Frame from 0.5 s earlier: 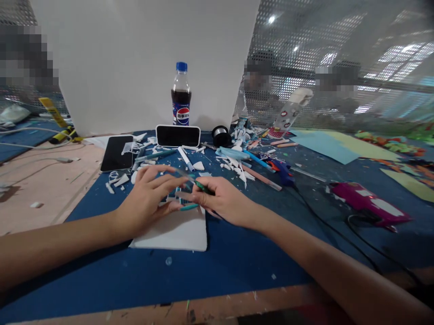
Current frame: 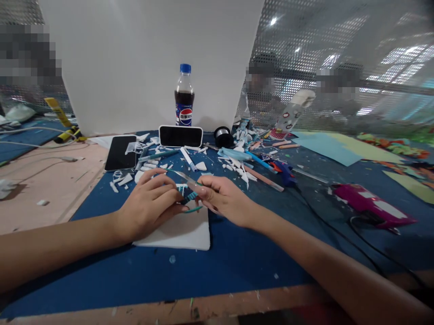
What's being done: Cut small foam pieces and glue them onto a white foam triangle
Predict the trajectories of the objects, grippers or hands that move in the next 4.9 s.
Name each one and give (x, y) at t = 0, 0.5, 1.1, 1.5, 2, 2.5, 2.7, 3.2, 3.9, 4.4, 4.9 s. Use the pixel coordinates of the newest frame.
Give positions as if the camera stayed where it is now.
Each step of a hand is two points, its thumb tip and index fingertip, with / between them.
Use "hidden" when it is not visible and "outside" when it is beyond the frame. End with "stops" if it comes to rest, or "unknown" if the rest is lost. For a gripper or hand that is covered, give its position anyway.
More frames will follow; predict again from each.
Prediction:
green craft knife: (204, 187) (199, 191) (201, 193) (200, 192) (203, 189) (231, 162) (227, 175) (208, 187) (218, 185) (219, 183) (220, 180)
small blue-striped foam piece: (191, 196) (186, 205) (185, 209) (183, 209) (182, 204) (207, 187) (207, 187) (205, 190) (202, 194) (205, 190) (205, 188)
left hand: (184, 202)/(179, 203) (189, 215)/(178, 208) (186, 217)/(172, 177) (186, 213)/(167, 179) (185, 209)/(166, 173) (186, 207)/(178, 183) (186, 206)/(184, 187) (187, 209)/(186, 193) (187, 210)/(180, 189) (187, 207)/(181, 190) (185, 206)/(182, 190)
right hand: (191, 187)/(202, 202) (184, 196)/(197, 202) (184, 200)/(204, 205) (184, 199)/(201, 204) (184, 197)/(188, 199) (219, 163)/(228, 170) (214, 175)/(223, 183) (204, 188)/(209, 192) (205, 201)/(208, 185) (206, 196)/(209, 184) (206, 195)/(212, 177)

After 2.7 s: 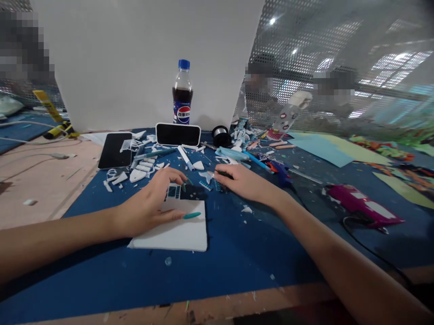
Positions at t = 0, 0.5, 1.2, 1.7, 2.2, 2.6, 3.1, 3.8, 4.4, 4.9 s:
green craft knife: (225, 174) (205, 186) (216, 184) (217, 182) (218, 180) (217, 182) (219, 182) (225, 172) (220, 169) (219, 176)
small blue-striped foam piece: (205, 187) (202, 190) (199, 193) (202, 190) (203, 187) (206, 185) stops
left hand: (182, 206)/(181, 187) (184, 209)/(183, 192) (184, 210)/(177, 188) (184, 207)/(178, 189) (181, 206)/(179, 190) (180, 204)/(179, 190) (182, 204)/(180, 191) (180, 205)/(179, 188) (182, 228)/(179, 170) (180, 243)/(188, 196)
right hand: (212, 175)/(221, 183) (201, 188)/(206, 191) (202, 201)/(205, 185) (204, 196)/(207, 184) (204, 195)/(209, 176) (206, 193)/(209, 181) (207, 192)/(210, 179) (221, 175)/(210, 174) (211, 171)/(213, 164) (208, 179)/(209, 178)

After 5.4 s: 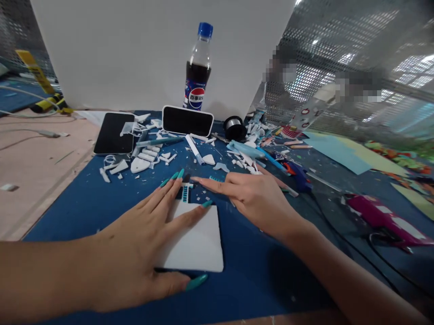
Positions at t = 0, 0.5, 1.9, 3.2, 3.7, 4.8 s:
white foam sheet: (184, 235) (176, 256) stops
small blue-striped foam piece: (185, 194) (180, 205) stops
left hand: (187, 285)/(205, 208) (192, 277)/(206, 207) (193, 280)/(207, 207) (179, 268)/(201, 204) (156, 289)/(202, 207) (120, 321)/(199, 221)
right hand: (230, 185)/(198, 178) (224, 187)/(193, 180) (222, 185)/(193, 180) (222, 187)/(201, 173) (220, 192)/(221, 199) (221, 192)/(210, 190)

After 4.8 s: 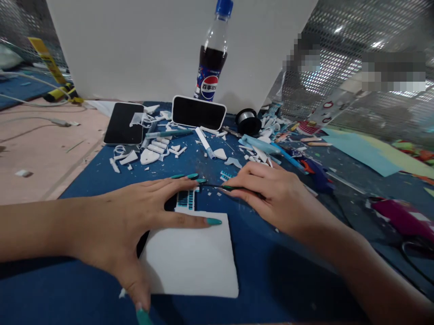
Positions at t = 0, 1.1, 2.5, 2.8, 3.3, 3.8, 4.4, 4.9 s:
green craft knife: (229, 188) (233, 190) (235, 190) (235, 190) (236, 191) (236, 189) (237, 189) (240, 187)
left hand: (130, 315)/(211, 218) (139, 303)/(211, 215) (137, 298)/(205, 213) (137, 296)/(204, 214) (142, 297)/(202, 214) (143, 293)/(206, 212) (148, 292)/(203, 212) (155, 274)/(212, 211)
right hand: (235, 188)/(222, 185) (232, 193)/(209, 189) (230, 189)/(205, 186) (230, 189)/(205, 186) (231, 187)/(206, 187) (232, 188)/(205, 188) (232, 188)/(205, 188) (241, 186)/(217, 183)

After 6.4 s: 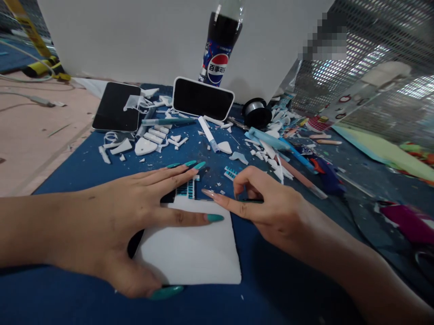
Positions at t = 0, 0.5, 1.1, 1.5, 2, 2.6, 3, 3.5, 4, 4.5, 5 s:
white foam sheet: (187, 240) (187, 240) (187, 240) (187, 240) (187, 240) (187, 240) (188, 240) (218, 240) (241, 269) (229, 277) (231, 276)
green craft knife: (244, 200) (243, 198) (242, 199) (245, 198) (240, 198) (242, 199) (247, 190) (300, 202) (285, 186) (262, 190) (270, 191)
small blue-striped foam piece: (191, 189) (191, 189) (191, 189) (191, 189) (191, 189) (191, 189) (193, 189) (207, 168) (218, 186) (204, 195) (205, 188)
left hand: (146, 283)/(209, 215) (148, 279)/(213, 216) (147, 277)/(213, 214) (150, 277)/(213, 217) (151, 275)/(214, 216) (149, 277)/(214, 218) (145, 275)/(211, 218) (170, 266)/(216, 151) (209, 139)/(206, 159) (233, 181)/(200, 192) (222, 166)/(194, 179)
right hand: (250, 200)/(206, 194) (256, 197)/(204, 192) (252, 196)/(204, 193) (252, 197)/(204, 194) (249, 196)/(204, 192) (249, 197)/(205, 194) (250, 193)/(214, 192) (275, 162)/(235, 169) (236, 209)/(222, 200) (219, 217)/(212, 205) (219, 214)/(216, 203)

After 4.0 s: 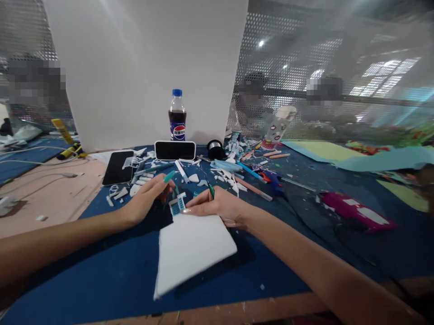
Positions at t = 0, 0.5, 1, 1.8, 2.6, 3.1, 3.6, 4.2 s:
white foam sheet: (191, 248) (185, 255) (184, 251) (183, 251) (159, 237) (149, 244) stops
green craft knife: (213, 194) (202, 199) (204, 198) (204, 199) (200, 212) (203, 211) (204, 208) (203, 204)
small blue-striped foam piece: (181, 204) (174, 212) (175, 208) (175, 207) (167, 178) (176, 196) (178, 197) (180, 199)
left hand: (169, 177)/(173, 188) (184, 197)/(169, 210) (179, 190)/(166, 203) (180, 192)/(165, 201) (160, 168)/(150, 182) (174, 181)/(161, 193) (170, 177)/(167, 188) (175, 191)/(168, 206)
right hand: (183, 212)/(184, 212) (176, 219)/(178, 217) (175, 217)/(179, 214) (177, 216)/(178, 215) (172, 209)/(170, 202) (173, 197)/(184, 206) stops

